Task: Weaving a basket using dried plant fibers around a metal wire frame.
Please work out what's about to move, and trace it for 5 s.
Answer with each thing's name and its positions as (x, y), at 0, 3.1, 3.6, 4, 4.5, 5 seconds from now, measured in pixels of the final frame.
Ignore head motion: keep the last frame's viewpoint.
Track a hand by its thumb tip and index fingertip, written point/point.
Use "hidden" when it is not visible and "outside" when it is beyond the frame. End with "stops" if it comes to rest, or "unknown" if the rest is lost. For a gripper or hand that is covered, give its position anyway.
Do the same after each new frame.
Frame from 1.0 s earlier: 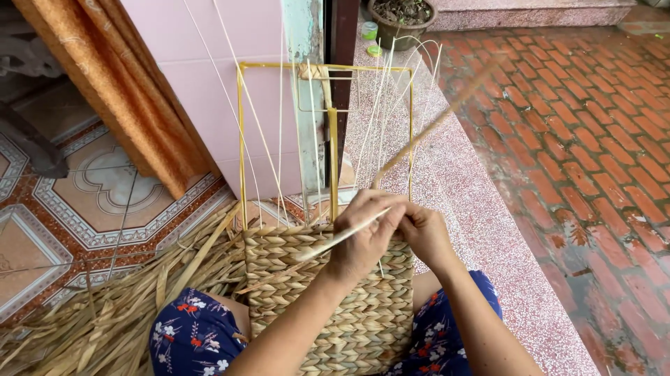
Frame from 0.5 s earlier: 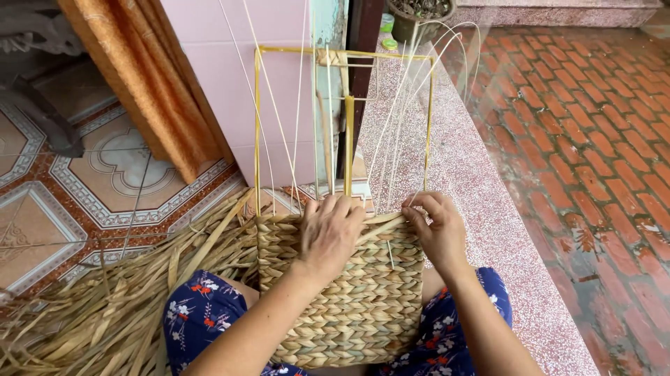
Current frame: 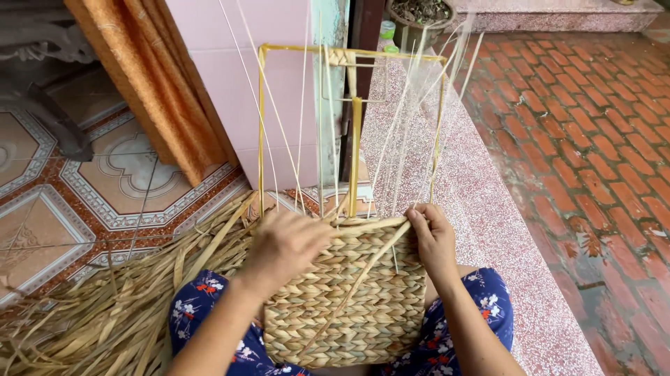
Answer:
partly woven basket on wire frame: (347, 242) (349, 247) (354, 255) (350, 257) (346, 257) (350, 248)
short dried fiber strand: (358, 282) (371, 284) (378, 275) (380, 277) (363, 280) hidden
right hand: (411, 212)/(408, 215) (424, 217)/(424, 219) (422, 217)/(422, 219) (423, 218)/(421, 220) (418, 222)/(412, 225) (454, 228)/(448, 212)

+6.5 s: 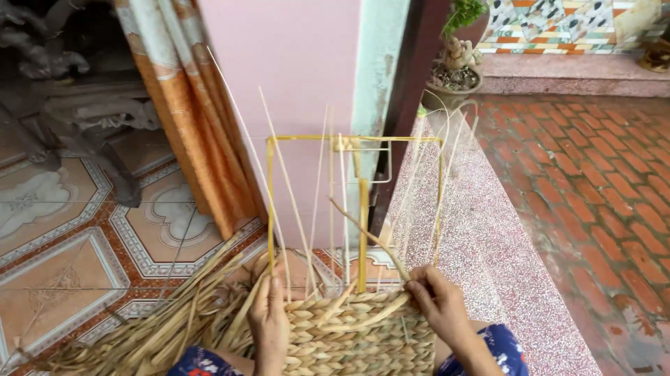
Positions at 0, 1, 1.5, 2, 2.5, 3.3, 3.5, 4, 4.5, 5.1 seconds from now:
partly woven basket on wire frame: (358, 308) (367, 307) (363, 305) (362, 310) (364, 310) (364, 307) (362, 309) (369, 309) (371, 307) (373, 298)
short dried fiber strand: (368, 236) (359, 225) (384, 226) (414, 276) (374, 313) (397, 346) (355, 337) (351, 353) (350, 343) (365, 332)
long thick dried fiber strand: hidden hidden hidden hidden hidden hidden hidden hidden (177, 309) (292, 289)
left hand: (273, 282)/(281, 268) (275, 273)/(285, 262) (349, 282)/(346, 274) (418, 282)/(413, 284) (349, 320)/(339, 310) outside (308, 368)/(301, 351) (202, 330)/(205, 321) (179, 318)/(181, 308) (317, 288)/(318, 271)
right hand: (411, 286)/(412, 286) (409, 263)/(409, 262) (414, 273)/(414, 273) (415, 273)/(414, 268) (405, 272)/(408, 274) (404, 275)/(404, 278) (402, 274)/(404, 278) (416, 275)/(413, 282) (423, 274)/(417, 278) (424, 265)/(417, 254)

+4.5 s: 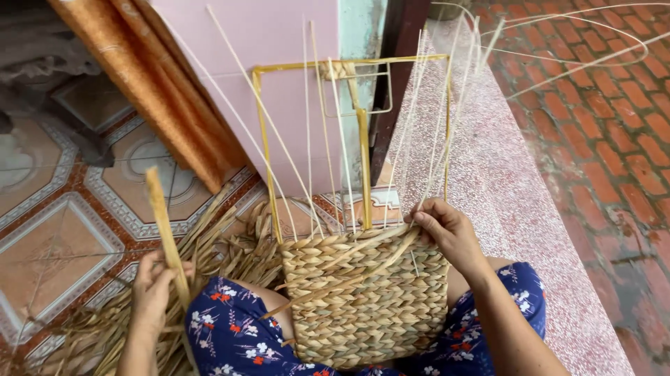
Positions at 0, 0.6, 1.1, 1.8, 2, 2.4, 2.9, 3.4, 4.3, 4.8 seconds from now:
short dried fiber strand: (340, 284) (354, 273) (387, 263) (374, 269) (377, 267) (384, 264) (395, 259) hidden hidden (375, 263)
long thick dried fiber strand: (172, 256) (264, 235) (368, 236) (328, 240) (386, 276) (403, 235) (346, 216) (385, 242) (251, 215) (220, 255)
left hand: (175, 265)/(176, 254) (294, 233)/(294, 214) (374, 253)/(366, 257) (360, 219)/(383, 226) (379, 288)/(394, 284) (395, 269)/(408, 279) (351, 221)/(388, 199) (386, 237)/(382, 240) (379, 253)/(386, 207) (383, 216)/(385, 176)
right hand: (418, 213)/(412, 218) (420, 205)/(412, 194) (412, 224)/(406, 202) (428, 221)/(427, 222) (435, 213)/(436, 201) (408, 210)/(425, 177) (422, 209)/(416, 202) (407, 257)/(402, 248) (390, 239)/(392, 236) (409, 208)/(413, 202)

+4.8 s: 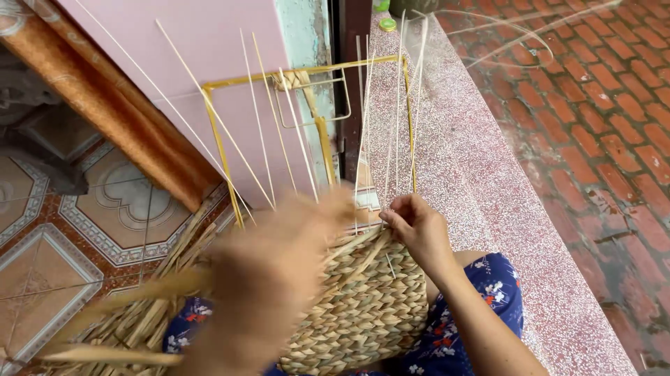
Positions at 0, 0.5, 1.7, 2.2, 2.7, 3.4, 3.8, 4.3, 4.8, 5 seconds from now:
partly woven basket on wire frame: (335, 251) (338, 251) (335, 258) (331, 258) (333, 260) (331, 265) (333, 254) (332, 265) stops
short dried fiber strand: (354, 274) hidden hidden (293, 182) (287, 171) (286, 226) (286, 257) (246, 282) (310, 295) (308, 300)
long thick dried fiber strand: (173, 284) (227, 290) (222, 296) (212, 295) (220, 320) (215, 303) (230, 226) (335, 161) (212, 316) (214, 331)
left hand: (344, 231)/(342, 191) (380, 229)/(376, 221) (360, 249)/(361, 242) (364, 236)/(361, 244) (350, 215)/(365, 222) (340, 260)/(351, 238) (258, 237)/(255, 219) (355, 214)/(353, 214) (324, 257)/(299, 214) (310, 269)/(308, 259)
right hand: (387, 215)/(392, 208) (399, 229)/(400, 226) (385, 229)/(383, 216) (375, 227)/(378, 222) (373, 219)/(369, 219) (382, 228)/(376, 217) (357, 233)/(359, 227) (370, 223)/(362, 216) (355, 235)/(357, 230) (355, 229)/(361, 226)

